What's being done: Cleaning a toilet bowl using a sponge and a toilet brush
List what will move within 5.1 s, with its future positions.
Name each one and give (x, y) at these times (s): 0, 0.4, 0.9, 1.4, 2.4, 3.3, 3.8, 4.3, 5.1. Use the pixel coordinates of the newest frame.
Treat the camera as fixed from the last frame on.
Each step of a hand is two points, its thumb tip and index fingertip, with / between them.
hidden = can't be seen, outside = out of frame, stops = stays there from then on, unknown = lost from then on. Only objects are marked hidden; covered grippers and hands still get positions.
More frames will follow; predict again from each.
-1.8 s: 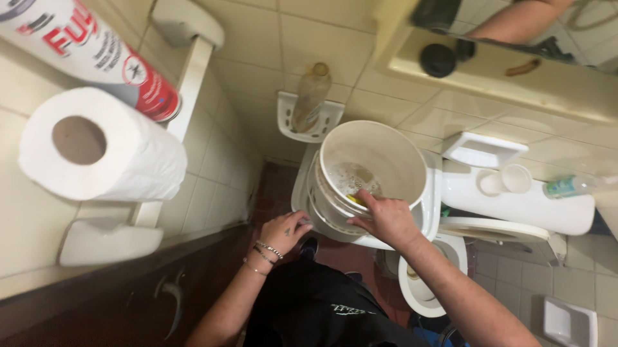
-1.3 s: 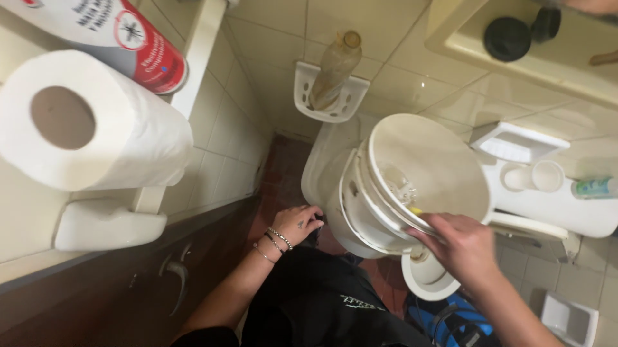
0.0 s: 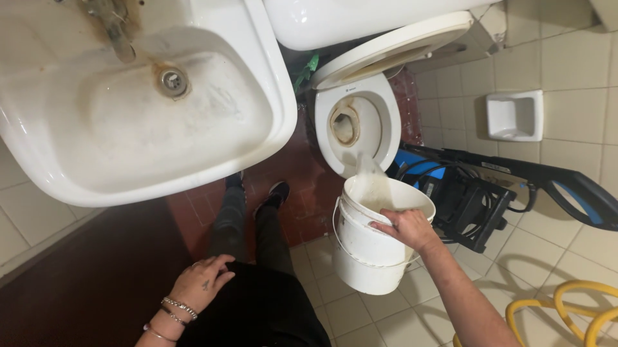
white plastic bucket: (380, 232) (386, 226) (395, 202) (408, 171) (118, 107) (122, 136) stops
left hand: (233, 274)/(233, 261) (243, 277)/(244, 265) (246, 274)/(248, 262) (244, 254)/(247, 240) (186, 244)/(182, 241) (246, 220)/(247, 209) (312, 215)/(314, 214) (322, 220)/(322, 223) (277, 243)/(277, 248)
right hand: (375, 226)/(387, 219) (381, 219)/(393, 212) (396, 222)/(412, 222) (429, 268)/(469, 263) (1, 196)/(30, 155) (386, 146)/(386, 144) (426, 72)/(434, 63) (417, 66)/(421, 69) (467, 200)/(462, 203)

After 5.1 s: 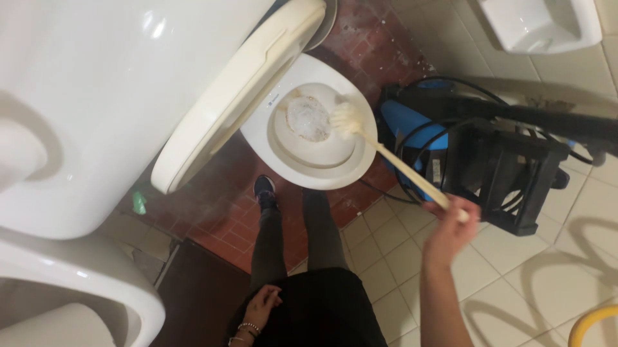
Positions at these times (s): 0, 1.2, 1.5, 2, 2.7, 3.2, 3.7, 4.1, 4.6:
cream toilet brush: (391, 157) (315, 133) (324, 122) (317, 125) (302, 138) (333, 118) (315, 120) (336, 161) (346, 152)
left hand: (276, 290)/(280, 290) (274, 303)/(278, 303) (269, 297)/(273, 297) (256, 299)/(259, 297) (258, 300)/(261, 299) (259, 301)/(263, 301) (277, 318)/(276, 301) (280, 316)/(279, 300) (282, 316)/(280, 299)
right hand: (458, 200)/(453, 203) (326, 153)/(328, 146) (333, 156)/(339, 146) (327, 151)/(329, 141) (311, 163)/(307, 146) (343, 140)/(346, 133) (323, 146)/(326, 139) (348, 177)/(346, 176) (360, 157)/(359, 161)

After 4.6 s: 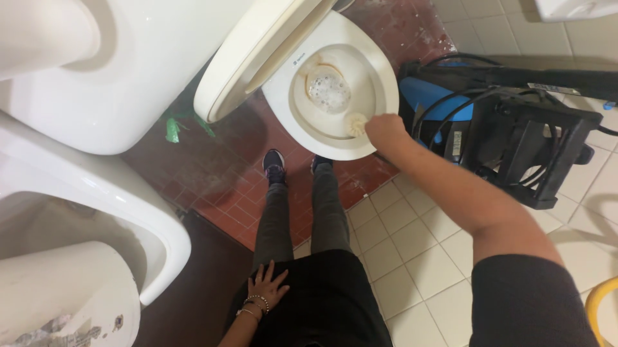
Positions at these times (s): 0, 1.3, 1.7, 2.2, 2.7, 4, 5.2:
cream toilet brush: (363, 125) (375, 128) (376, 111) (376, 103) (325, 106) (324, 97) (337, 113)
left hand: (289, 285)/(287, 271) (293, 285)/(291, 270) (294, 285)/(292, 270) (293, 285)/(291, 270) (294, 283)/(291, 269) (309, 273)/(306, 258) (311, 268)/(308, 254)
right hand: (377, 131)/(375, 135) (406, 133)/(397, 131) (396, 120)/(395, 124) (402, 110)/(399, 109) (351, 118)/(350, 117) (334, 116)/(334, 105) (347, 127)/(344, 124)

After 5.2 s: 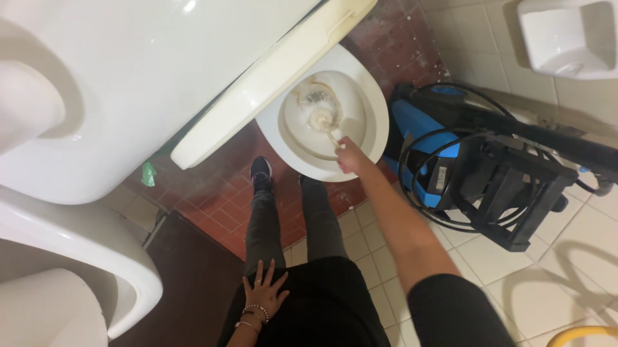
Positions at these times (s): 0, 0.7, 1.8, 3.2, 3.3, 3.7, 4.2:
cream toilet brush: (331, 134) (357, 125) (349, 120) (361, 146) (346, 154) (369, 145) (365, 147)
left hand: (290, 289)/(289, 272) (290, 291)/(288, 274) (276, 296)/(277, 282) (253, 293)/(258, 278) (251, 293)/(256, 277) (253, 295)/(257, 280) (264, 296)/(268, 281)
right hand: (339, 150)/(337, 146) (377, 149)/(380, 140) (353, 141)/(348, 146) (373, 159)/(371, 156) (356, 163)/(355, 161) (386, 153)/(385, 149) (386, 152)/(385, 144)

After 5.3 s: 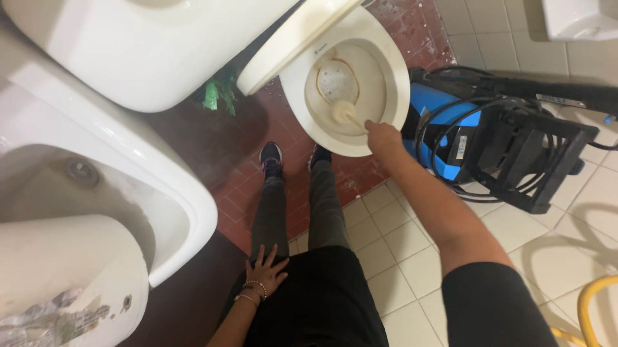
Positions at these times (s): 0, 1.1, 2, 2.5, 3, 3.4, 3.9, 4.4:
cream toilet brush: (354, 120) (337, 88) (359, 84) (379, 95) (341, 98) (365, 80) (343, 86) (339, 96)
left hand: (288, 272)/(289, 259) (288, 270)/(289, 259) (286, 268)/(287, 256) (285, 269)/(286, 256) (285, 269)/(287, 257) (287, 269)/(288, 257) (293, 265)/(294, 252) (302, 261)/(300, 249)
right hand: (375, 132)/(369, 124) (340, 118)/(345, 117) (363, 107)/(363, 109) (373, 115)/(374, 119) (349, 126)/(353, 119) (365, 109)/(369, 104) (356, 116)/(355, 110) (361, 118)/(358, 115)

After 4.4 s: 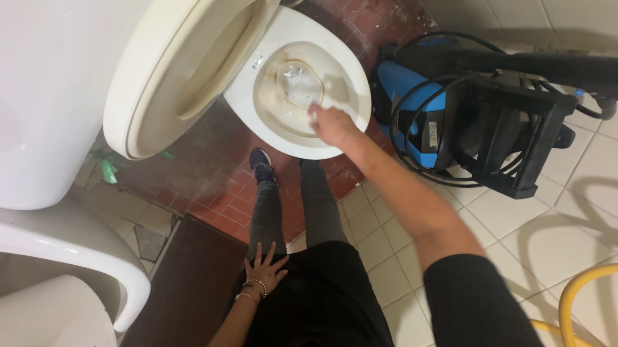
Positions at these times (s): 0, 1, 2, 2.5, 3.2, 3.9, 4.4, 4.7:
cream toilet brush: (293, 104) (292, 106) (340, 94) (306, 124) (314, 118) (308, 120) (319, 136) (319, 81)
left hand: (288, 270)/(288, 257) (289, 269)/(291, 255) (288, 269)/(290, 255) (287, 272)/(289, 259) (280, 276)/(285, 265) stops
right hand: (319, 123)/(318, 119) (310, 121)/(306, 113) (357, 108)/(350, 103) (334, 137)/(332, 134) (332, 137)/(330, 130) (329, 134)/(325, 126) (344, 153)/(340, 143) (347, 113)/(342, 101)

